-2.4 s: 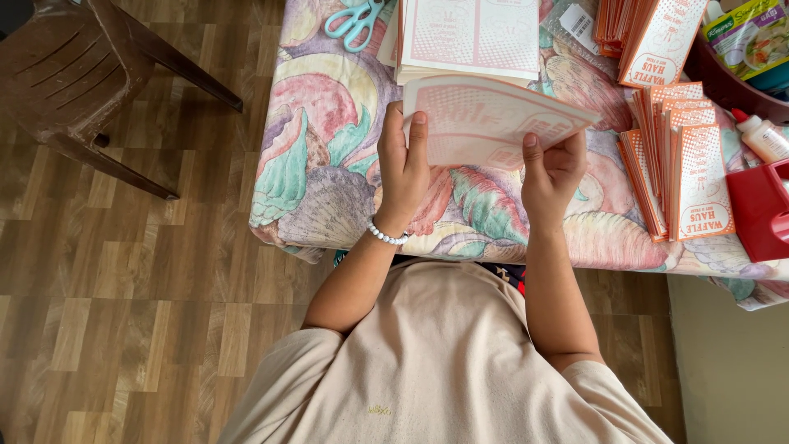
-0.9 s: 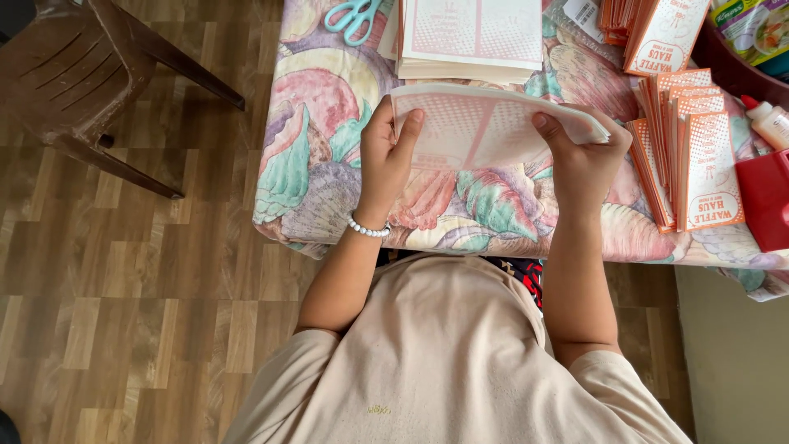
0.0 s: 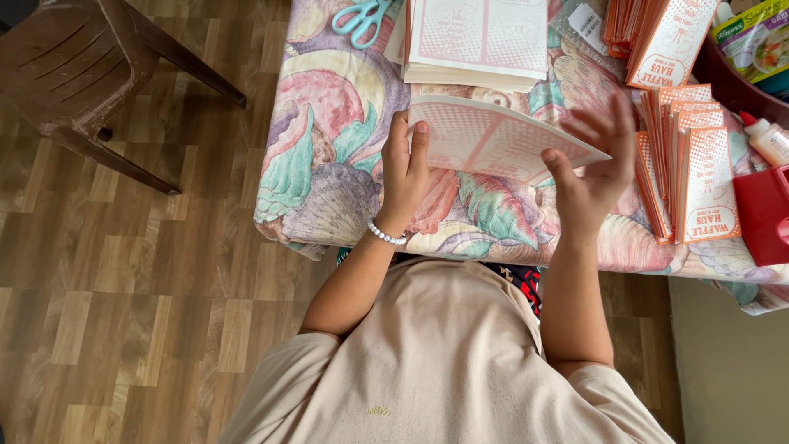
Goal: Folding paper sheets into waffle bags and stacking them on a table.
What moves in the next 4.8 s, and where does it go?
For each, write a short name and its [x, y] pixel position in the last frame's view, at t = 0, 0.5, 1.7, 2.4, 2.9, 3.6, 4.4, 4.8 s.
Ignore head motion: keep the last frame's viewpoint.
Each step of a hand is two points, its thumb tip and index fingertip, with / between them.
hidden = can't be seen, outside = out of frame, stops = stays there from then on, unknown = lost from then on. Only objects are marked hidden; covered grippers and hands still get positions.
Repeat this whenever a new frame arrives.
orange and white printed waffle bag paper: [491, 136] [484, 133] [485, 151] [480, 142] [477, 144] [473, 150] [476, 156] [493, 207]
left hand: [420, 122]/[430, 123] [418, 125]/[423, 135] [406, 138]/[416, 141] [402, 135]/[414, 131] [402, 141]/[412, 133] [405, 145]/[415, 135] [401, 123]/[415, 115] [411, 142]/[423, 132]
right hand: [541, 149]/[619, 97] [521, 110]/[521, 100] [543, 154]/[588, 93] [537, 145]/[574, 111] [558, 142]/[614, 99] [532, 119]/[534, 119] [541, 122]/[538, 124] [554, 135]/[551, 141]

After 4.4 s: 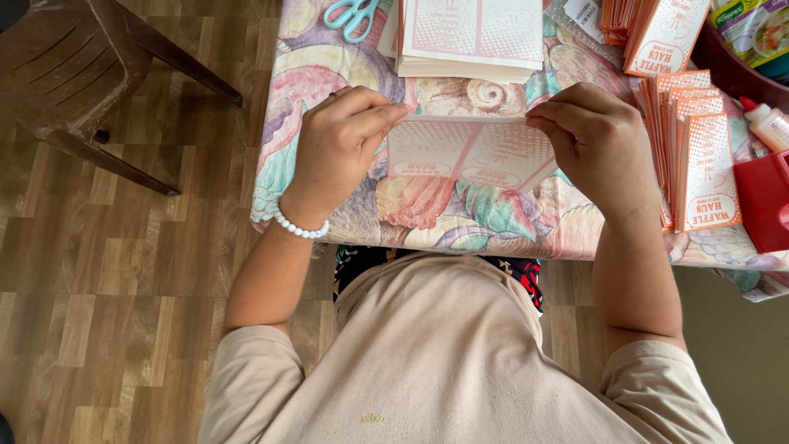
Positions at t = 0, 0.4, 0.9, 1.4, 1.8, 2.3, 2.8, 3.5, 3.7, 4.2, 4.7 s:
orange and white printed waffle bag paper: [470, 148] [487, 200] [463, 184] stops
left hand: [393, 116]/[406, 108] [403, 135]/[415, 125] [405, 127]/[408, 127] [397, 124]/[422, 122] [406, 132]/[412, 129] [406, 130]/[414, 137] [408, 133]/[410, 139] [404, 124]/[395, 141] [392, 130]/[386, 135] [420, 164]/[433, 132] [430, 158]/[440, 127]
right hand: [535, 112]/[532, 114] [548, 125]/[546, 131] [488, 126]/[488, 123] [511, 131]/[509, 136] [511, 129]/[501, 120] [516, 137]/[492, 132] [509, 137]/[455, 129] [502, 140]/[449, 130] [501, 140]/[449, 130] [500, 143]/[451, 132] [511, 140]/[488, 129]

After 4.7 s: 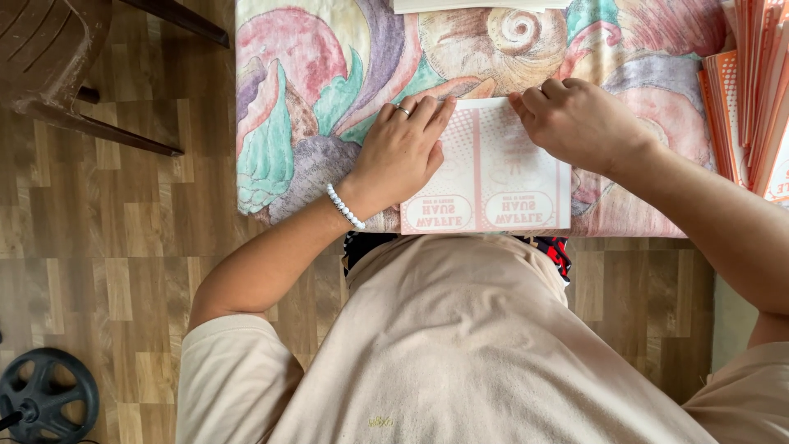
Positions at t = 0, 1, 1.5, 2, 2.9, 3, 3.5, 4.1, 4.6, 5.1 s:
orange and white printed waffle bag paper: [481, 165] [486, 164] [484, 166] [483, 168] [485, 164] [484, 164] [493, 164] [543, 97] [555, 134] [507, 193]
left hand: [440, 142]/[452, 101] [459, 144]/[477, 99] [460, 133]/[499, 92] [465, 124]/[499, 95] [467, 109]/[503, 96] [494, 114]/[485, 114] [516, 110]/[507, 108] [429, 89]/[461, 85] [440, 119]/[453, 153] [448, 155]/[446, 181]
right hand: [545, 107]/[515, 93] [541, 107]/[501, 95] [561, 106]/[547, 98] [561, 103]/[520, 95] [610, 100]/[580, 96] [627, 102]/[594, 84] [667, 166]/[702, 133] [572, 89]/[622, 58] [578, 119]/[663, 67] [482, 100]/[494, 37]

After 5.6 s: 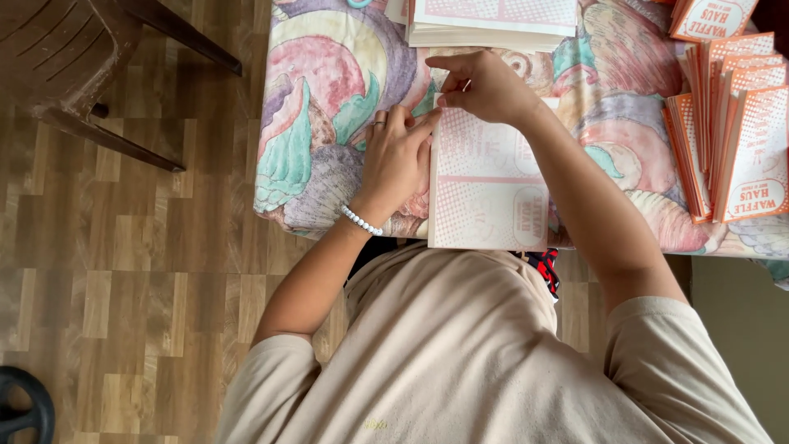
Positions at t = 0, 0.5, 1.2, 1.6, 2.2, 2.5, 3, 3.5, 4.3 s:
left hand: [425, 139]/[439, 113] [427, 141]/[433, 112] [426, 141]/[430, 127] [426, 134]/[441, 110] [428, 144]/[425, 136] [427, 149]/[431, 124] [432, 145]/[445, 107] [449, 140]/[461, 95] [465, 137]/[472, 102]
right hand: [442, 104]/[426, 63] [440, 103]/[430, 87] [444, 112]/[436, 116] [453, 118]/[452, 132] [471, 113]/[481, 118] [473, 114]/[463, 102] [466, 118]/[458, 110] [492, 111]/[501, 117] [516, 111]/[517, 113]

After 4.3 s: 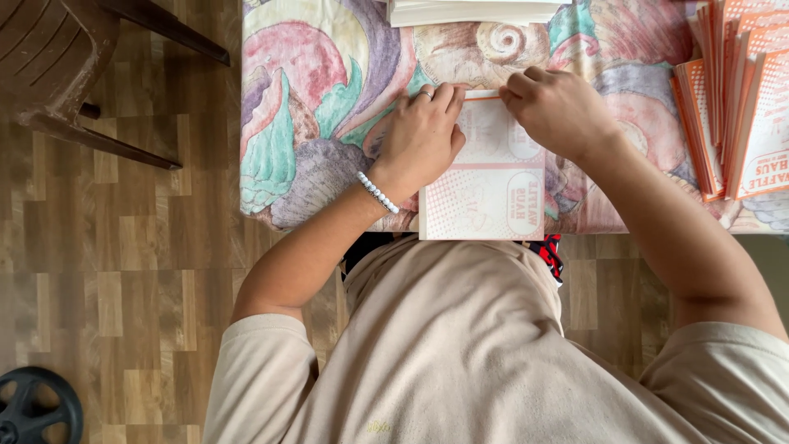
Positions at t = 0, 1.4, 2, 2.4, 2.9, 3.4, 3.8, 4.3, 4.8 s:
orange and white printed waffle bag paper: [483, 164] [484, 164] [475, 159] [505, 120] [525, 128] [502, 213] [515, 180] [516, 190] [505, 204]
left hand: [456, 125]/[462, 87] [465, 116]/[463, 76] [475, 113]/[471, 82] [415, 109]/[397, 28] [440, 136]/[441, 122] [446, 155]/[447, 161] [491, 134]/[491, 61] [476, 170]/[480, 148] [488, 179]/[478, 145]
right hand: [511, 94]/[513, 95] [592, 91]/[566, 69] [526, 138]/[608, 65] [546, 129]/[565, 100] [562, 128]/[597, 94] [673, 239]/[686, 105] [500, 157]/[533, 56] [550, 161]/[583, 118] [535, 152]/[552, 143]

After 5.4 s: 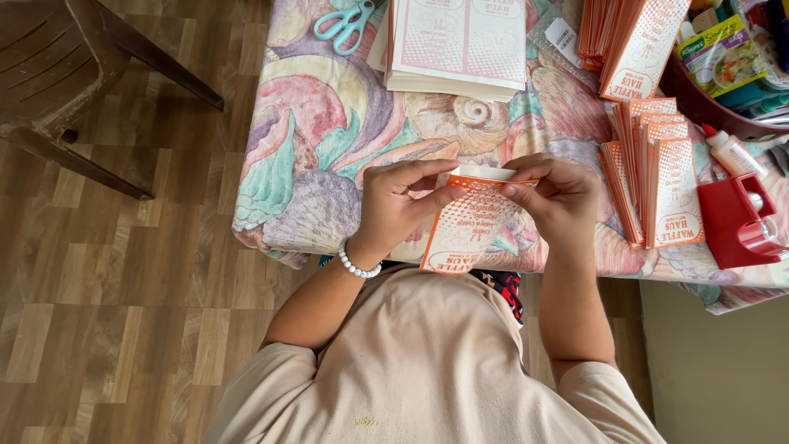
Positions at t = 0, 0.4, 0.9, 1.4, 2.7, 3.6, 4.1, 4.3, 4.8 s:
orange and white printed waffle bag paper: [470, 218] [466, 212] [469, 219] [468, 231] [475, 230] [457, 173] stops
left hand: [460, 190]/[454, 164] [452, 178]/[456, 156] [456, 186]/[463, 159] [463, 188]/[480, 149] [446, 180]/[448, 178] [413, 183]/[428, 173] [413, 192]/[423, 160] [415, 193]/[423, 157] [415, 197]/[424, 152]
right hand: [500, 188]/[513, 182] [492, 190]/[510, 184] [514, 225]/[523, 212] [506, 265]/[500, 248] [509, 188]/[520, 179] [438, 199]/[437, 199] [445, 198]/[442, 194] [445, 198]/[442, 194] [443, 195]/[437, 181]

